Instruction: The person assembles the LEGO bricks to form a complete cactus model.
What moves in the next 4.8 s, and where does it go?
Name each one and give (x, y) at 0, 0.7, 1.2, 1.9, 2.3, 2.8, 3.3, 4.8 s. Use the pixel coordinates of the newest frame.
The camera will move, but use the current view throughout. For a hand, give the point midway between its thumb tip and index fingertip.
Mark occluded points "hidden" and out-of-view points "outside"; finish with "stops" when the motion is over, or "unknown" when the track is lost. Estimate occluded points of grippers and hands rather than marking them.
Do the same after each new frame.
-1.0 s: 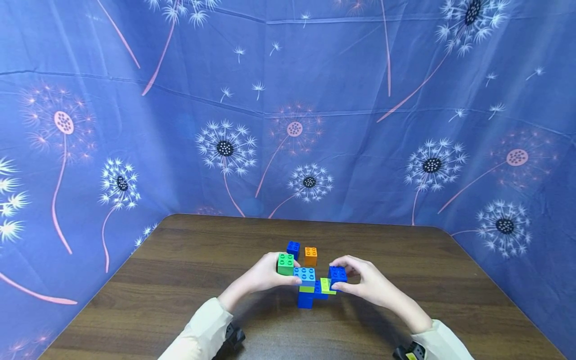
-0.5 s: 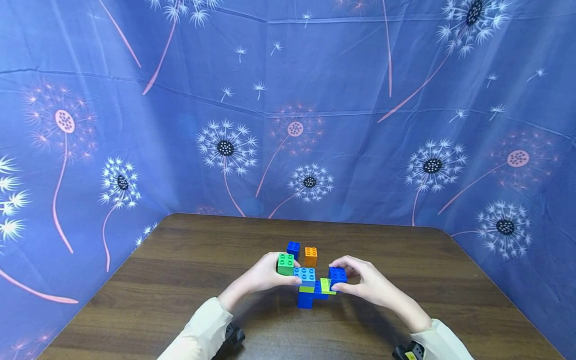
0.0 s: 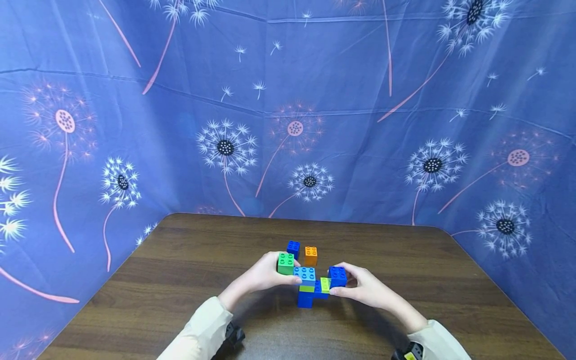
right hand: (337, 283) (336, 288) (336, 288) (336, 289) (337, 283) (344, 280) (347, 271) (317, 254)

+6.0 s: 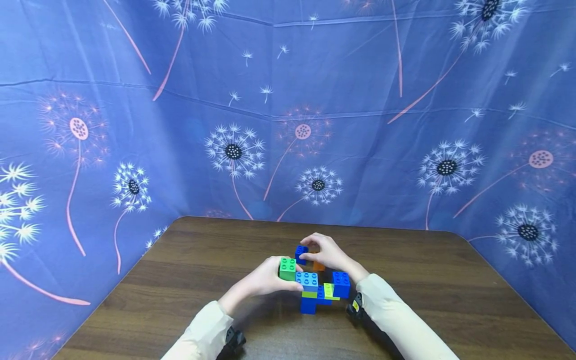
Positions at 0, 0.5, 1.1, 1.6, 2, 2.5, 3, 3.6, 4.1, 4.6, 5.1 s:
dark blue square LEGO brick: (301, 254) (301, 254) (303, 254) (307, 252) (308, 250) (313, 250) (320, 249) (323, 249) (319, 255) (316, 262) (316, 268)
right hand: (306, 252) (305, 252) (306, 253) (310, 251) (312, 248) (317, 248) (324, 247) (327, 247) (325, 252) (321, 259) (321, 266)

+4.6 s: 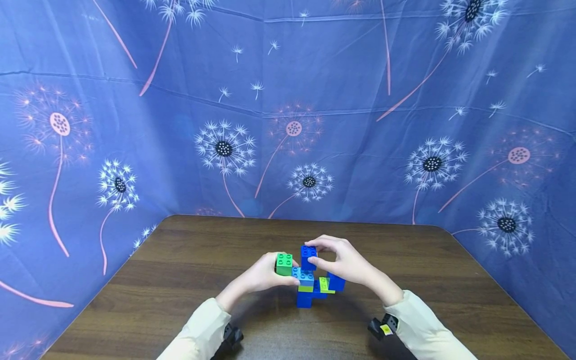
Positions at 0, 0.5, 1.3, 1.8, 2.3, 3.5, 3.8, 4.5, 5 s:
right hand: (313, 255) (313, 261) stops

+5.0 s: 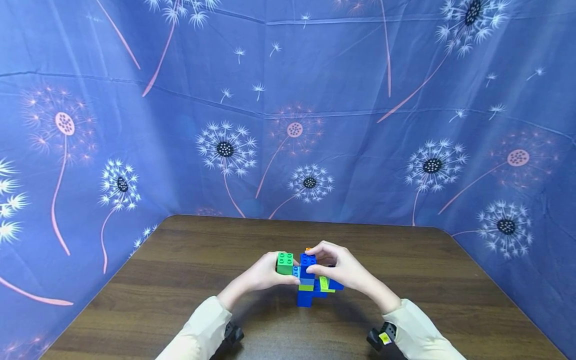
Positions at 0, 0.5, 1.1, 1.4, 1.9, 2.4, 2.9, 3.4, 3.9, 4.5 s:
orange square LEGO brick: (309, 250) (309, 250) (309, 250) (309, 250) (309, 250) (309, 250) (311, 252) (311, 252) (315, 256) (317, 258)
right hand: (312, 263) (317, 257) (329, 250) (328, 249) (324, 249) (319, 251) (318, 253) (315, 256) (317, 257) (318, 261)

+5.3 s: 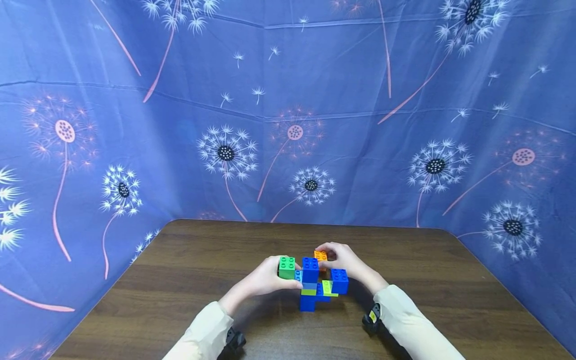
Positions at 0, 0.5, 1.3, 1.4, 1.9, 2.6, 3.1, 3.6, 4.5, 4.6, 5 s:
orange square LEGO brick: (321, 259) (323, 255) (325, 248) (326, 247) (327, 243) (320, 242) (315, 244) (311, 249) stops
right hand: (323, 259) (326, 255) (327, 247) (328, 247) (330, 241) (322, 241) (317, 242) (312, 247) stops

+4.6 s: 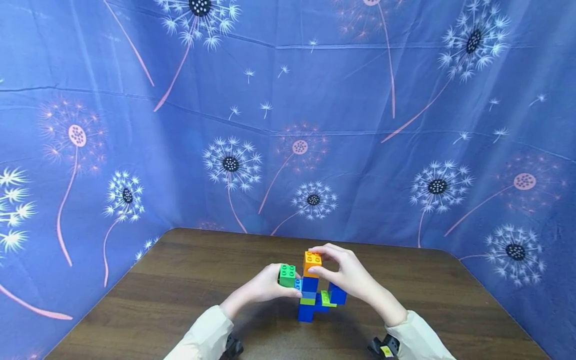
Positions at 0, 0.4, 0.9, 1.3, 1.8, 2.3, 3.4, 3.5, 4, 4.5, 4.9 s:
left hand: (305, 290) (306, 291) (306, 290) (305, 290) (306, 289) (306, 290) (305, 289) (305, 289) (306, 288) (300, 286) (294, 285)
right hand: (313, 263) (314, 264) (314, 264) (313, 265) (313, 265) (313, 266) (336, 289) (337, 290) (337, 292) stops

